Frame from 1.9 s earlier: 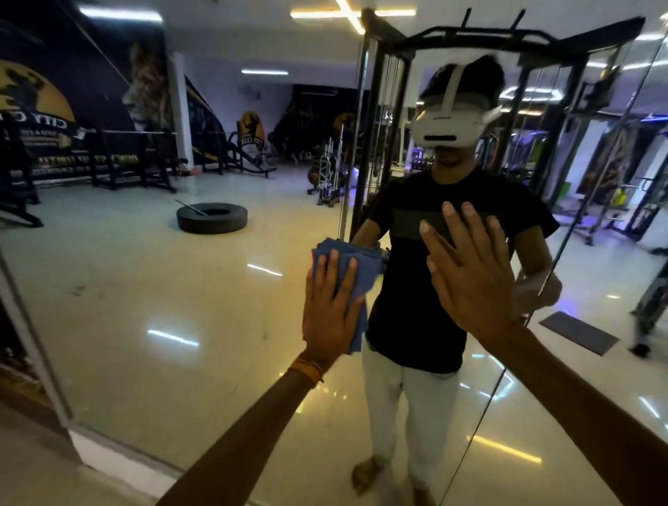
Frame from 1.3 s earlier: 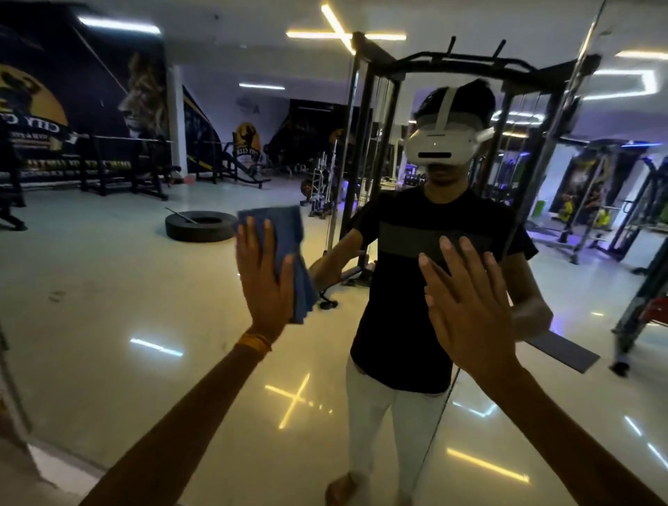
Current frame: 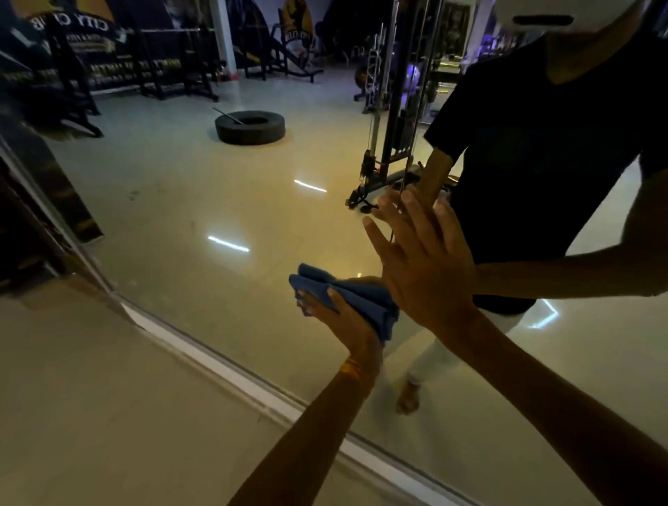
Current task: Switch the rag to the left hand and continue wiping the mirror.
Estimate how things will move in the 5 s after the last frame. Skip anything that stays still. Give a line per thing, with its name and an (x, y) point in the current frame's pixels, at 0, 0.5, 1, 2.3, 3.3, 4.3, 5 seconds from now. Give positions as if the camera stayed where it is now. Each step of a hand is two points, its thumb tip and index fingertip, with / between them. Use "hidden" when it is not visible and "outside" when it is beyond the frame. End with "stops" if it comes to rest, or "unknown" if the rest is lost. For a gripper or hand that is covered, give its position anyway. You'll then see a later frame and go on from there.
blue folded rag: hidden hidden (290, 237) (197, 73) outside (251, 94) (291, 135)
right hand: (385, 244)/(380, 210) (374, 248)/(375, 204) (356, 232)/(355, 190) (286, 70)/(298, 1) outside (382, 109)/(405, 47) (403, 205)/(422, 164)

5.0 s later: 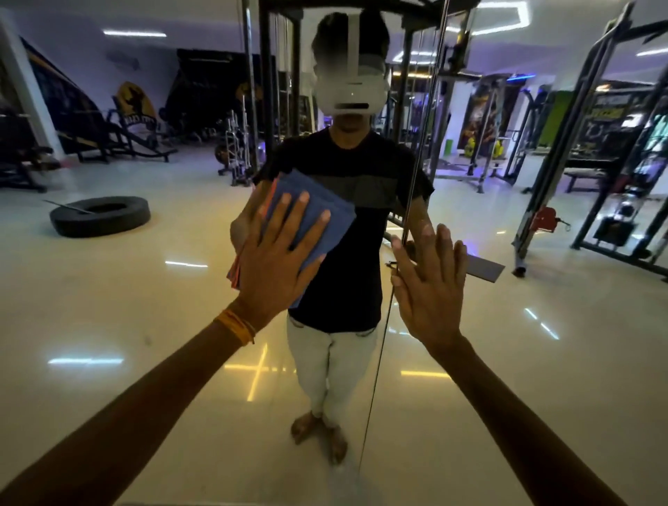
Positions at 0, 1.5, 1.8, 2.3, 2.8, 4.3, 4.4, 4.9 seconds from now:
blue folded rag: (295, 230) (220, 259) (202, 269) (94, 189) (54, 200) (17, 224) (86, 272) (45, 233)
left hand: (322, 247)/(316, 204) (246, 266)/(223, 226) (227, 269)/(205, 227) (119, 185)/(78, 135) (87, 205)/(42, 153) (45, 225)/(7, 183) (113, 283)/(90, 244) (74, 235)/(37, 192)
right hand: (394, 266)/(403, 234) (344, 261)/(346, 225) (291, 237)/(290, 201) (256, 233)/(252, 197) (201, 229)/(199, 194) (190, 255)/(192, 226) (194, 260)/(187, 228) (195, 236)/(187, 200)

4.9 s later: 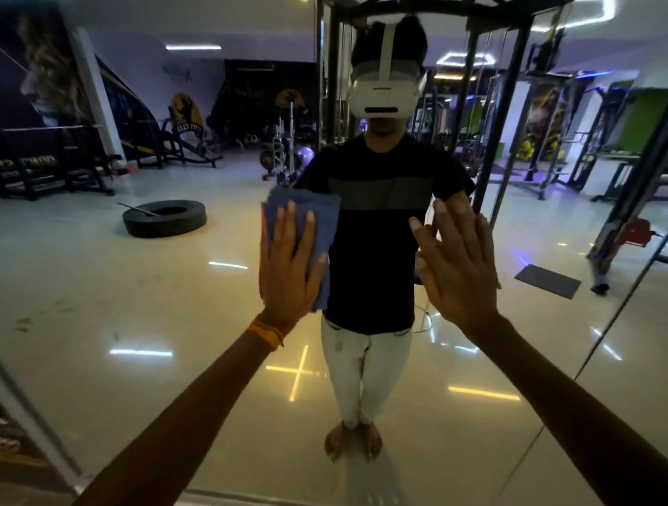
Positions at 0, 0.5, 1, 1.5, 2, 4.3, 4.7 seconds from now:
blue folded rag: (300, 244) (312, 167) (300, 165) (242, 179) (158, 165) hidden (258, 337)
left hand: (320, 246)/(299, 207) (337, 171)/(319, 119) (320, 164)/(303, 113) (269, 177)/(245, 127) (185, 157)/(147, 114) unknown
right hand: (418, 249)/(422, 215) (440, 176)/(442, 131) (427, 170)/(429, 124) (375, 171)/(381, 127) (311, 173)/(314, 132) (339, 281)/(321, 256) (342, 286)/(327, 262)

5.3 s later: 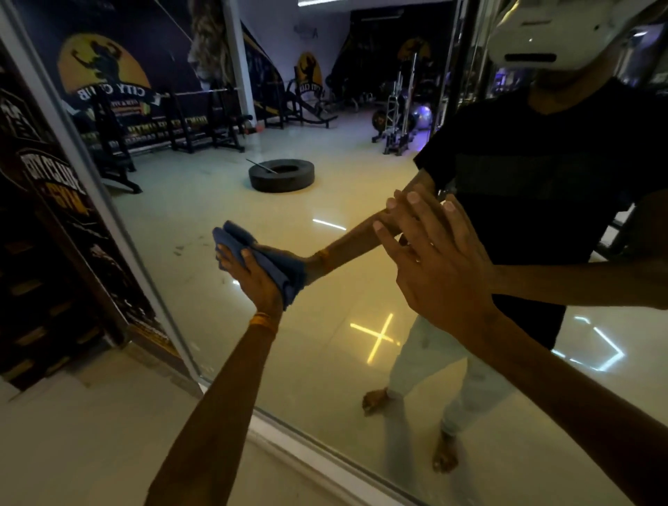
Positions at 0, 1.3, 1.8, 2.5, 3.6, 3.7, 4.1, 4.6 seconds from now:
blue folded rag: (259, 263) (241, 228) (245, 200) (276, 177) (200, 145) (233, 202) (193, 149) (196, 167)
left hand: (246, 248)/(222, 248) (261, 228)/(237, 194) (266, 203)/(243, 163) (298, 166)/(265, 120) (219, 142)/(192, 102) (257, 216)/(245, 178) (208, 161)/(195, 121) (215, 180)/(194, 141)
right hand: (407, 246)/(390, 210) (326, 218)/(319, 180) (350, 206)/(348, 166) (426, 219)/(421, 173) (321, 168)/(329, 124) (308, 177)/(313, 136) (297, 188)/(301, 147) (298, 197)/(305, 158)

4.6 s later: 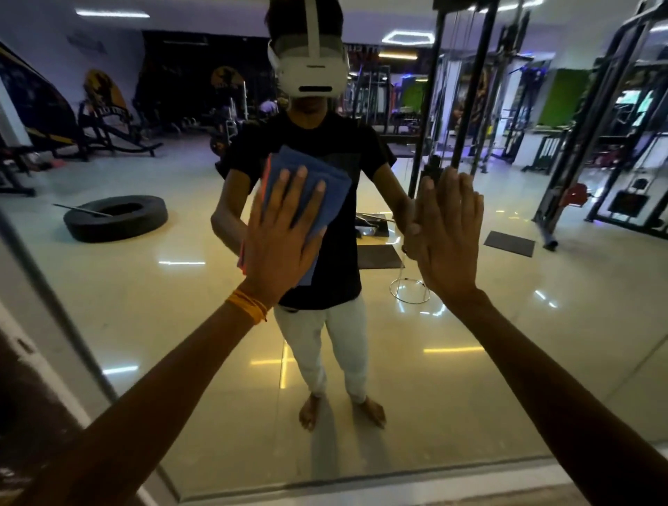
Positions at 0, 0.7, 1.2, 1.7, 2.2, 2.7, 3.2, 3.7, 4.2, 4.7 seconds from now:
blue folded rag: (299, 209) (342, 285) (403, 267) (438, 280) (426, 259) (345, 191) (273, 163) outside outside (174, 87)
left hand: (319, 221)/(307, 178) (357, 297)/(373, 266) (425, 286)/(439, 257) (455, 302)/(489, 276) (436, 276)/(466, 244) (364, 203)/(366, 158) (291, 170)/(289, 115) outside outside (198, 91)/(194, 21)
right hand: (418, 221)/(437, 182) (457, 240)/(466, 205) (501, 240)/(519, 204) (513, 240)/(529, 206) (508, 233)/(517, 203) (443, 173)/(441, 134) (377, 162)/(377, 120) (355, 84)/(363, 29) (338, 87)/(344, 30) (335, 159)/(351, 108)

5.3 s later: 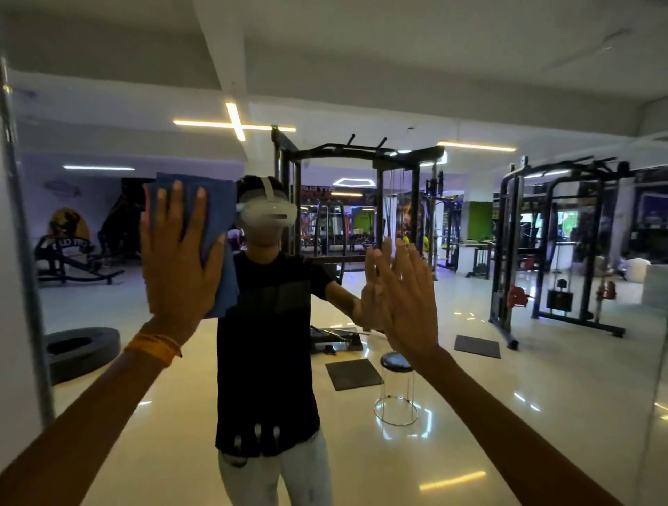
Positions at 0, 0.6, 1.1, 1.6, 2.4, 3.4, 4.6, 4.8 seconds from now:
blue folded rag: (194, 240) (177, 297) (113, 322) (125, 318) (216, 318) (254, 420) (304, 463) (358, 447)
left hand: (221, 234)/(193, 191) (201, 289)/(175, 248) (145, 305)/(104, 263) (154, 307)/(126, 266) (242, 314)/(214, 275) (254, 399)/(200, 414) (294, 451)/(258, 475) (351, 436)/(319, 450)
right hand: (362, 285)/(379, 247) (302, 263)/(296, 228) (226, 244)/(225, 203) (225, 244)/(225, 201) (364, 327)/(366, 293) (347, 370)/(338, 342) (411, 381)/(398, 356) (406, 390)/(384, 360)

